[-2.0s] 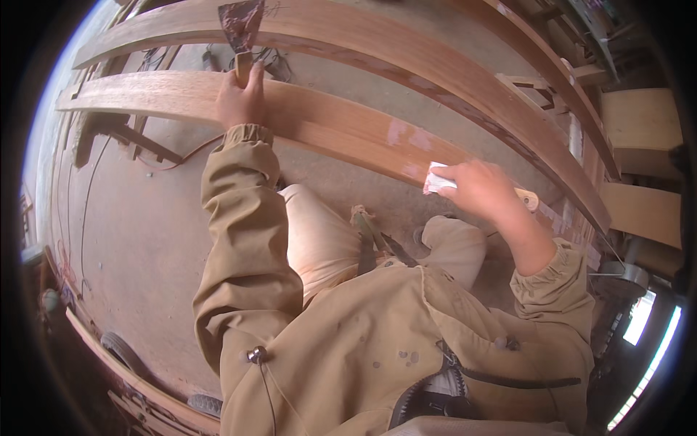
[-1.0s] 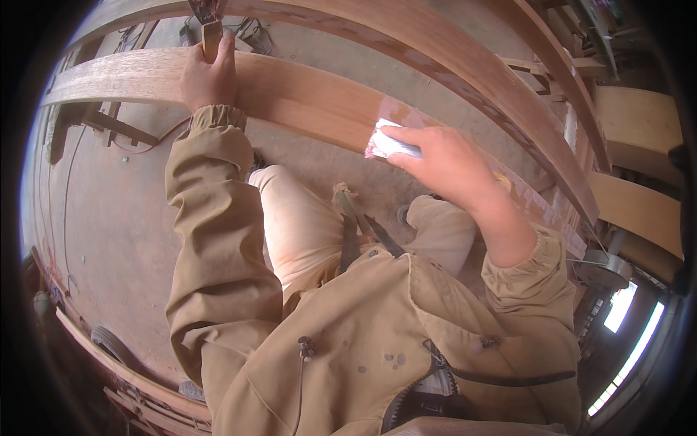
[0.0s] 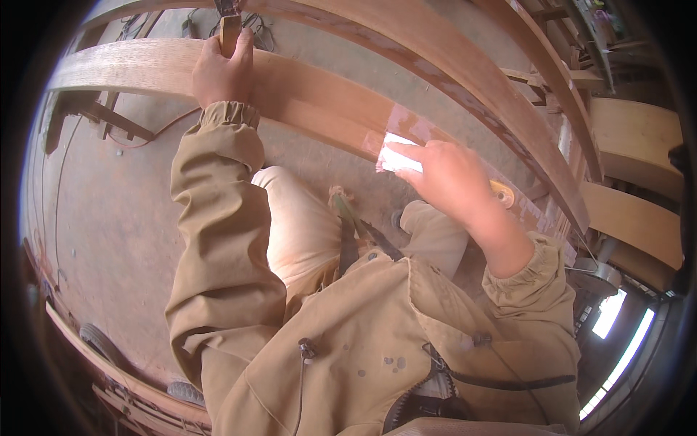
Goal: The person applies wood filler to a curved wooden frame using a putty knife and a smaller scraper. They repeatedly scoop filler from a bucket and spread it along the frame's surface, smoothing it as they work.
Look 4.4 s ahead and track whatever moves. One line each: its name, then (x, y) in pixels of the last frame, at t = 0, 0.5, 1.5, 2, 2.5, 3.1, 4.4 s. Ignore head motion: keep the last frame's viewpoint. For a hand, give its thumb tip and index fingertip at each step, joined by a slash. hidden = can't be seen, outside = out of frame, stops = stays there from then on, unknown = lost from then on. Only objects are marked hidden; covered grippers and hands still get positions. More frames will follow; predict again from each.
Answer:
narrow scraper with wooden handle: (430, 169) (408, 143) (408, 151) (412, 143) (425, 142) (431, 105) (435, 112)
right hand: (401, 169)/(396, 151) (386, 150)/(381, 127) (384, 155)/(377, 131) (385, 144)/(379, 120) (387, 146)/(380, 127) (414, 104)/(402, 71) (408, 114)/(395, 98)

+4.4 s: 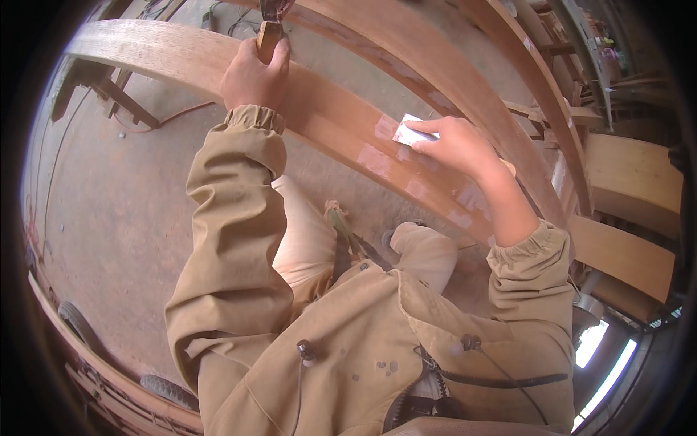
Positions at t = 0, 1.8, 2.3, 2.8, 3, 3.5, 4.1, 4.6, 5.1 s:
narrow scraper with wooden handle: (443, 143) (403, 131) (406, 156) (399, 160) (418, 167) (394, 174) (441, 166) (450, 172) (442, 172)
right hand: (418, 142)/(407, 125) (377, 135)/(367, 118) (375, 161)/(364, 138) (375, 167)/(367, 151) (378, 173)/(369, 152) (373, 179)/(365, 159) (411, 169)/(405, 153) (432, 174)/(429, 147) (421, 168)/(412, 147)

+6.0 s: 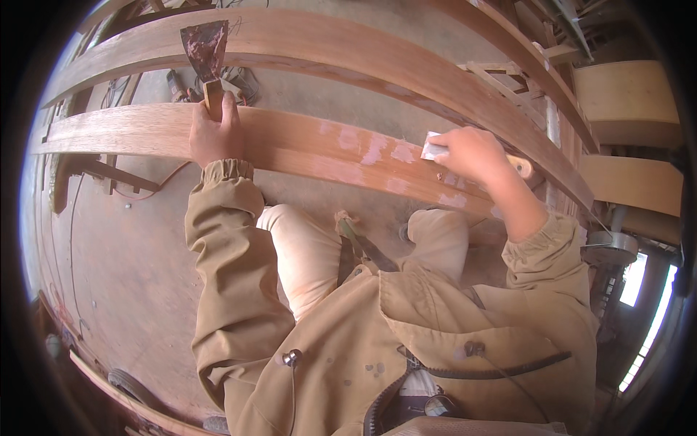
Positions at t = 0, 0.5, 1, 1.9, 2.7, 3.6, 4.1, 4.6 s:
wide putty knife with wooden handle: (209, 72) (199, 69) (193, 67) (188, 71) stops
narrow scraper with wooden handle: (466, 155) (395, 244) (445, 250) (486, 179) (476, 181) (476, 167) (457, 146) (471, 147)
left hand: (228, 92)/(216, 102) (220, 91)/(207, 100) (219, 87)/(207, 100) (209, 94)/(196, 108) stops
right hand: (440, 159)/(428, 142) (392, 258)/(385, 223) (449, 239)/(434, 226) (477, 177)/(470, 162) (461, 182)/(453, 169) (465, 176)/(453, 167) (448, 166)/(438, 168) (451, 162)/(451, 156)

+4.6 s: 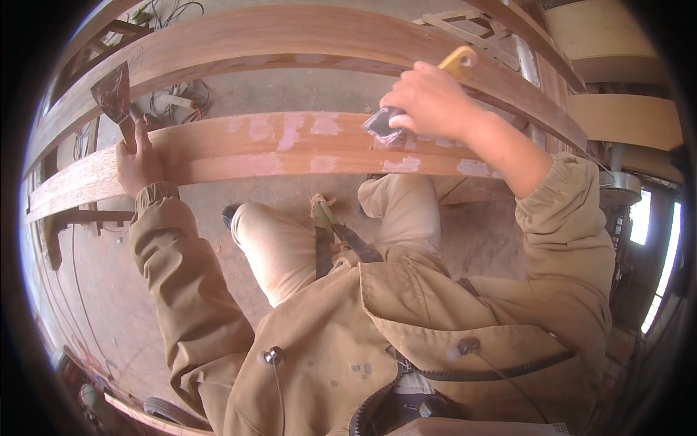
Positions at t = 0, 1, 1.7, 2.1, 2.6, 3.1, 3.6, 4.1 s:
wide putty knife with wooden handle: (121, 112) (122, 111) (123, 112) (127, 111) (186, 198) (275, 188) (239, 145) (50, 223)
narrow scraper with wooden handle: (414, 99) (410, 101) (415, 108) (446, 175) (380, 232) (350, 189) (258, 161) (55, 209)
left hand: (141, 121)/(138, 138) (144, 120)/(139, 134) (144, 121)/(138, 135) (146, 120)/(139, 128) (205, 229)/(207, 228) (288, 229)/(290, 219) (242, 178)/(257, 169) (52, 274)/(68, 258)
right hand: (394, 122)/(393, 115) (394, 115)/(391, 102) (393, 117)/(404, 112) (443, 148)/(420, 155) (388, 220)/(362, 217) (346, 183)/(329, 150) (260, 157)/(255, 110) (70, 232)/(43, 192)

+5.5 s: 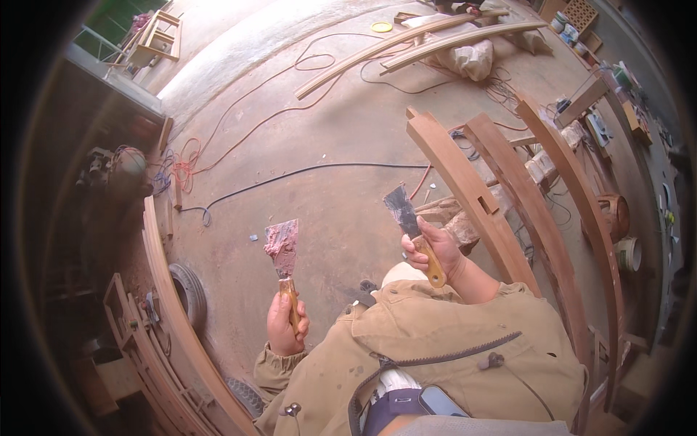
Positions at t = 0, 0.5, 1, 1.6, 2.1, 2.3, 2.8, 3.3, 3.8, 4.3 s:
wide putty knife with wooden handle: (285, 272) (269, 115) (324, 29) (436, 6) (513, 4) (538, 12) (580, 31) (621, 57) (623, 64) (632, 74)
narrow scraper with wooden handle: (415, 234) (366, 129) (385, 64) (454, 47) (525, 33) (549, 33) (587, 44) (620, 54) (627, 67) (626, 77)
left hand: (284, 293)/(296, 293) (257, 126)/(267, 133) (315, 31)/(319, 39) (427, 2)/(428, 8) (506, 1)/(505, 4) (532, 8)/(530, 11) (576, 28)/(576, 31) (616, 55)/(615, 56) (620, 59)/(619, 60) (625, 68)/(626, 70)
right hand: (421, 217)/(408, 242) (364, 117)/(360, 125) (389, 59)/(381, 64) (463, 48)/(451, 44) (530, 33)/(524, 33) (548, 31)/(544, 31) (586, 41)/(586, 46) (621, 56)/(618, 53) (628, 70)/(628, 67) (625, 75)/(626, 79)

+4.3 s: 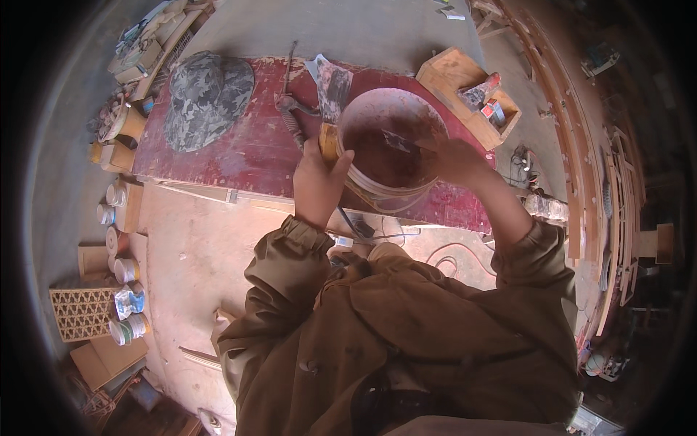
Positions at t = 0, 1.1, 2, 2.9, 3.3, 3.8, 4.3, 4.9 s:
wide putty knife with wooden handle: (330, 116) (349, 109) (347, 108) (351, 110) (354, 107) stops
white and green filler bucket: (391, 148) (402, 147) (404, 150) (409, 151) stops
left hand: (351, 155)/(325, 146) (355, 141)/(337, 125) (358, 142)/(344, 139) (358, 142)/(344, 137) (360, 141)/(348, 136) stops
right hand: (426, 154)/(419, 147) (424, 161)/(424, 163) (406, 152)/(407, 151) (416, 171)/(419, 173) (426, 170)/(426, 167) (419, 160)/(419, 161) (422, 166)/(422, 168) (424, 172)/(424, 172)

